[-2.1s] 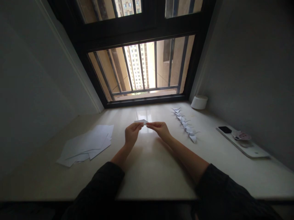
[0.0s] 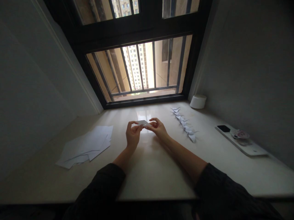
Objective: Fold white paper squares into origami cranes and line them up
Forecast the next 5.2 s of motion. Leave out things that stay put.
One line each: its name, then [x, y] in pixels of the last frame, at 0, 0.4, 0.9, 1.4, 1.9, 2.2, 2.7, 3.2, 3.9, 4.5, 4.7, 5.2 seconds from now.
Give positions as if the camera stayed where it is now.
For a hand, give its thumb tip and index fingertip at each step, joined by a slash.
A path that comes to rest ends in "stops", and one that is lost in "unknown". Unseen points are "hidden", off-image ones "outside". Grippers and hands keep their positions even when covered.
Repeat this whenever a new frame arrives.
left hand: [143, 126]/[138, 125] [141, 125]/[136, 125] [140, 125]/[135, 123] [142, 128]/[141, 123] [144, 127]/[142, 124] [143, 126]/[142, 123] [144, 128]/[144, 126] [145, 128]/[144, 126] [144, 128]/[143, 121] [143, 127]/[143, 125] stops
right hand: [147, 127]/[150, 122] [147, 126]/[147, 122] [146, 129]/[144, 122] [145, 130]/[144, 128] [145, 131]/[144, 125] [146, 131]/[144, 125] [146, 128]/[146, 125] [148, 125]/[148, 125] stops

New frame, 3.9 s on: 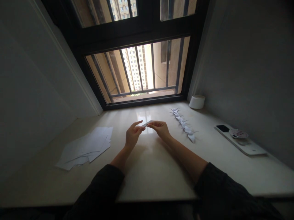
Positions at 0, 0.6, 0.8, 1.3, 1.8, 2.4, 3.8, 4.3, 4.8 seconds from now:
left hand: [144, 128]/[142, 122] [143, 128]/[143, 126] [143, 128]/[142, 125] [143, 127]/[142, 124] [143, 128]/[142, 123] [144, 128]/[143, 124] [145, 128]/[145, 125] [145, 128]/[144, 125] [147, 130]/[147, 130]
right hand: [148, 125]/[148, 125] [147, 128]/[146, 125] [147, 127]/[147, 124] [148, 125]/[147, 123] [148, 126]/[148, 123] [149, 125]/[149, 123] [148, 126]/[148, 124] [149, 125]/[155, 126] [147, 128]/[147, 124]

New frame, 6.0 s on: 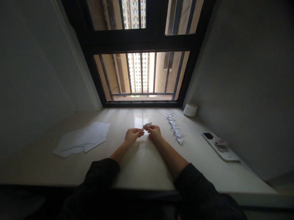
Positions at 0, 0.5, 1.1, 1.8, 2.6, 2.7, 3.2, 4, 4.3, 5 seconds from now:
left hand: [144, 130]/[143, 131] [142, 128]/[141, 126] [142, 124]/[142, 125] [144, 126]/[144, 126] stops

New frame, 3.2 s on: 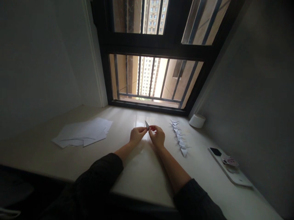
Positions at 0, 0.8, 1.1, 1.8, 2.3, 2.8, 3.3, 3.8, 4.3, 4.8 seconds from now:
left hand: [148, 130]/[148, 128] [148, 129]/[148, 128] [148, 129]/[148, 128] [148, 130]/[148, 128] [147, 129]/[148, 128] [147, 128]/[145, 124] [146, 127]/[146, 129] stops
right hand: [151, 129]/[150, 127] [150, 128]/[148, 127] [150, 127]/[148, 127] [149, 129]/[149, 127] [150, 128]/[148, 127] [149, 128]/[149, 127] [148, 128]/[148, 125] [147, 129]/[146, 126] [145, 133]/[144, 127] [144, 133]/[145, 130]

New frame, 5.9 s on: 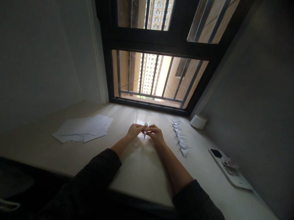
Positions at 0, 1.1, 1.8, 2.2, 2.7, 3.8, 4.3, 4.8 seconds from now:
left hand: [147, 126]/[146, 131] [147, 126]/[149, 128] [146, 126]/[148, 128] [147, 124]/[147, 124] [145, 124]/[145, 123] [145, 122]/[146, 125] [145, 123]/[145, 126] [147, 125]/[147, 128]
right hand: [144, 132]/[145, 129] [150, 126]/[149, 124] [149, 126]/[149, 125] [147, 127]/[146, 128] [146, 128]/[145, 129] [146, 130]/[144, 124] [147, 131]/[144, 127] [146, 131]/[146, 129]

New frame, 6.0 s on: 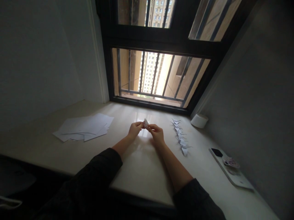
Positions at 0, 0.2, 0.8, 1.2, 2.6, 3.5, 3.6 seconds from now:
left hand: [146, 122]/[146, 126] [146, 123]/[147, 124] [147, 124]/[147, 125] [146, 123]/[146, 123] [150, 127]/[150, 122] [147, 124]/[148, 123] [147, 124]/[148, 123]

